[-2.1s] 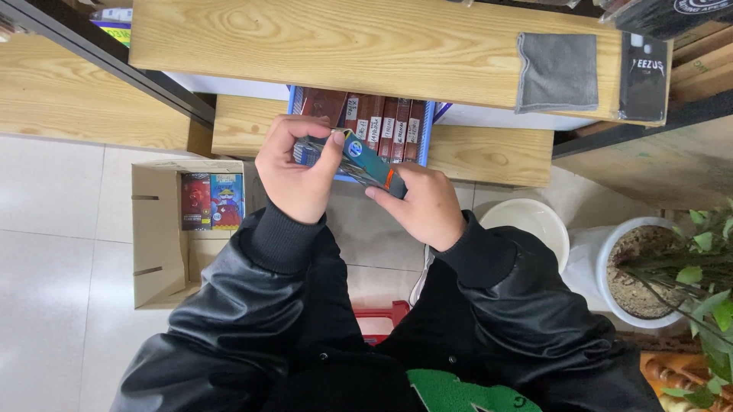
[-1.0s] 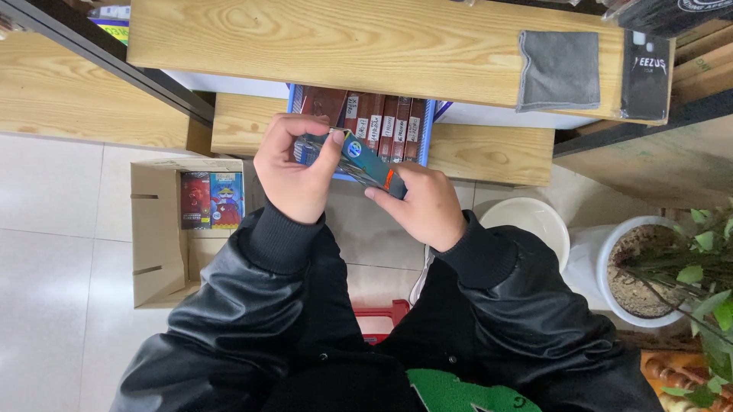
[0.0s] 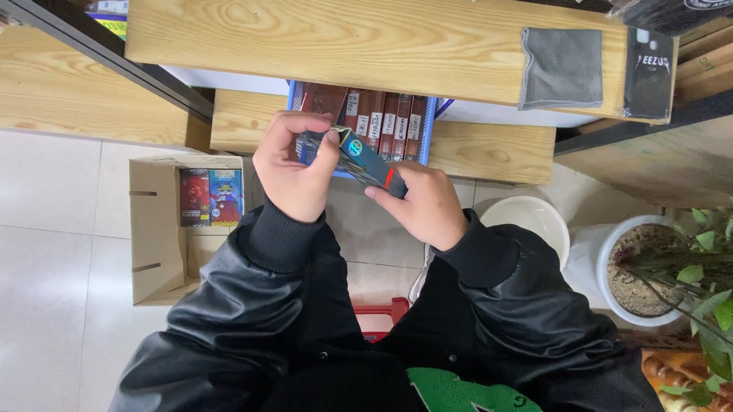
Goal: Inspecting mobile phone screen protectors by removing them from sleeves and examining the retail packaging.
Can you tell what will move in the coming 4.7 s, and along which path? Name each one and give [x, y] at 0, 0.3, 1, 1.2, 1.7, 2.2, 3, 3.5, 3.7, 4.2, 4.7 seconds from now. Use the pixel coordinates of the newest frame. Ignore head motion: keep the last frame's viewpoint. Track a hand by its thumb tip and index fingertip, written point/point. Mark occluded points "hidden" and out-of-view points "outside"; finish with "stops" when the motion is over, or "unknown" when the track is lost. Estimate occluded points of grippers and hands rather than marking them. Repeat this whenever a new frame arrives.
teal screen protector box: [353, 160] [353, 160] [354, 161] [353, 162] [356, 159] [365, 158] [367, 157] [368, 155] [370, 153] [372, 159] [371, 159]
left hand: [334, 130]/[328, 130] [335, 128]/[328, 129] [331, 126]/[329, 126] [329, 124]/[330, 126] [337, 127]/[335, 128] [356, 135]/[349, 128] [357, 133]/[355, 121] [345, 128]/[340, 102] [333, 124]/[328, 97] [345, 125]/[334, 106] [344, 126]/[345, 110]
right hand: [375, 186]/[385, 172] [374, 187]/[384, 171] [375, 187]/[384, 170] [374, 187]/[383, 171] [374, 184]/[383, 172] [377, 180]/[389, 182] [376, 178]/[390, 186] [379, 179]/[383, 170] [381, 182]/[385, 165] [377, 181]/[375, 165] [378, 184]/[376, 166]

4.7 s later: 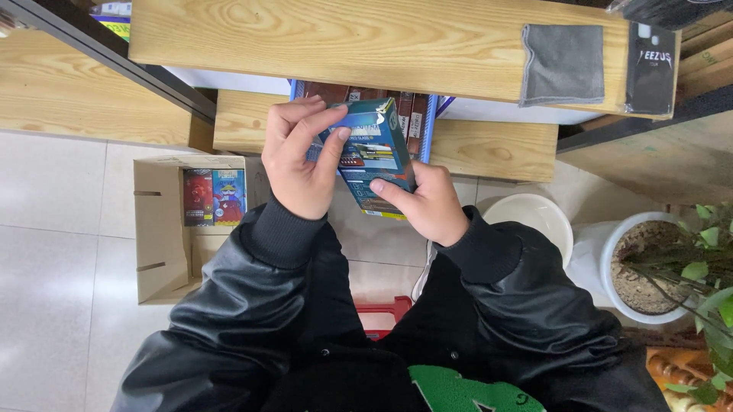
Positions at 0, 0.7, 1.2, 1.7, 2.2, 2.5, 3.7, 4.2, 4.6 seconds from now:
left hand: [342, 123]/[344, 107] [349, 132]/[359, 115] [344, 128]/[348, 111] [345, 126]/[347, 111] [333, 123]/[340, 108] [321, 126]/[335, 113] [340, 134]/[349, 115] [329, 123]/[327, 101] [337, 126]/[328, 128]
right hand: [377, 182]/[376, 164] [375, 187]/[375, 164] [375, 188]/[374, 165] [373, 189]/[372, 167] [375, 191]/[374, 173] [370, 187]/[375, 179] [374, 183]/[374, 163] stops

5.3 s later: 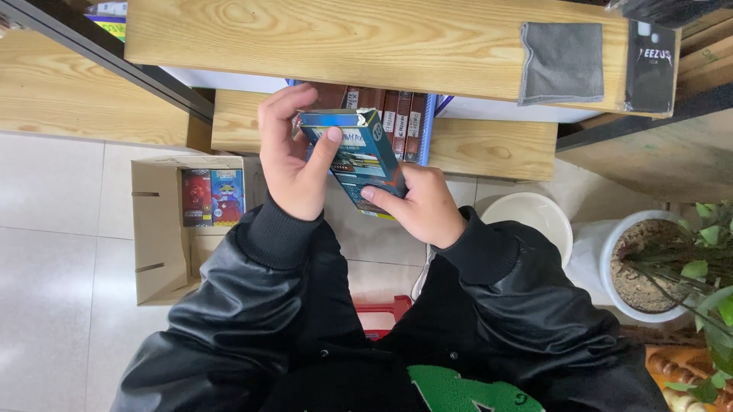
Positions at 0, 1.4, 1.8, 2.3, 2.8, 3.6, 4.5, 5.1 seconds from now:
teal screen protector box: [357, 158] [358, 150] [363, 149] [365, 148] [366, 145] [369, 152] [407, 131] [396, 129]
left hand: [333, 125]/[311, 93] [386, 169]/[321, 86] [385, 178]/[347, 91] [381, 172]/[356, 89] [384, 169]/[353, 83] [386, 180]/[359, 100] [409, 156]/[409, 79] [413, 149]/[400, 96]
right hand: [369, 191]/[370, 168] [396, 185]/[406, 146] [420, 183]/[428, 151] [523, 242]/[532, 197] [482, 171]/[482, 159] outside/[616, 396] [428, 136]/[423, 110] [412, 145]/[408, 112]

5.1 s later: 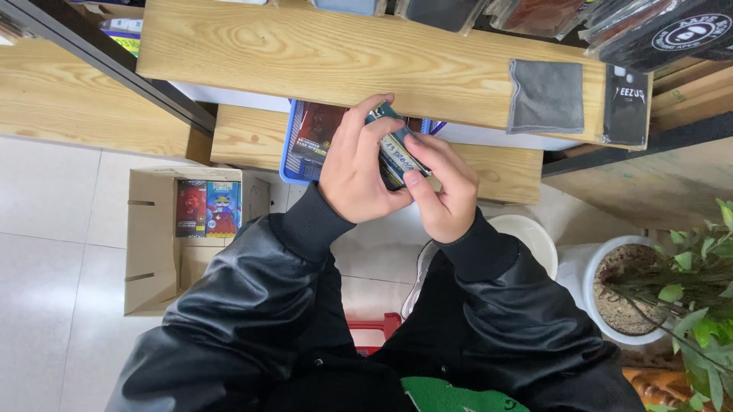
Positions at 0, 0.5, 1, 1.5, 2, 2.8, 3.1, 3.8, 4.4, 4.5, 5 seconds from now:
teal screen protector box: [396, 153] [377, 164] [368, 176] [377, 178] [360, 165] [377, 174] [398, 202] [396, 202] [401, 184] stops
gray cleaning cloth: [546, 97] [546, 97] [546, 97] [546, 97] [545, 97] [458, 132] [448, 149] [439, 178] [473, 164] [456, 169] [450, 186]
left hand: [411, 172]/[401, 124] [388, 151]/[364, 89] [342, 122]/[391, 98] [368, 115]/[406, 115] [350, 111]/[359, 85] [395, 158]/[395, 103] [422, 206]/[420, 143] [422, 214]/[420, 154] [431, 203]/[416, 144] [435, 211]/[421, 149] [433, 205]/[412, 147]
right hand: [411, 169]/[408, 138] [405, 164]/[413, 117] [351, 230]/[340, 170] [429, 113]/[434, 82] [504, 117]/[522, 99] [480, 131]/[489, 117] [455, 181]/[435, 145] [459, 229]/[428, 181] [505, 158]/[472, 132] [477, 181]/[445, 147] [477, 207]/[440, 168]

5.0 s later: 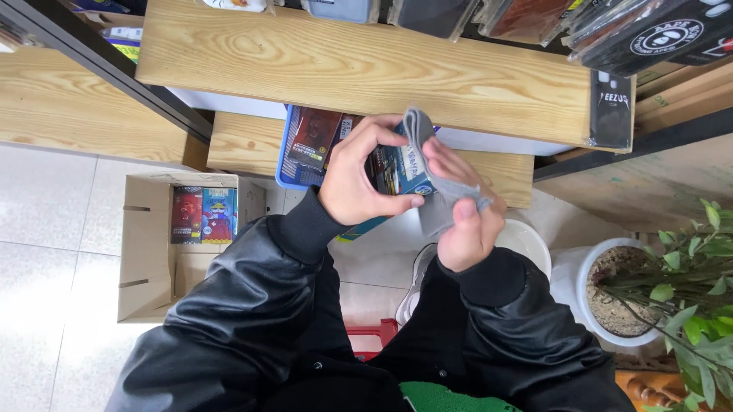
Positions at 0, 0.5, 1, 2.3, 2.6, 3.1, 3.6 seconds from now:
teal screen protector box: [393, 183] [401, 188] [364, 166] [384, 212] [385, 213] [385, 212] [377, 191]
gray cleaning cloth: [439, 177] [444, 160] [391, 184] [403, 151] [430, 146] [437, 151] [502, 106]
left hand: [424, 200]/[404, 144] [424, 217]/[419, 158] [342, 121]/[361, 88] [387, 148]/[413, 129] [397, 158]/[416, 134] [409, 172]/[403, 131] [366, 142]/[389, 115]
right hand: [465, 199]/[431, 163] [465, 160]/[432, 139] [383, 259]/[358, 210] [407, 175]/[408, 123] [437, 159]/[420, 123] [451, 155]/[418, 135] [559, 97]/[524, 76]

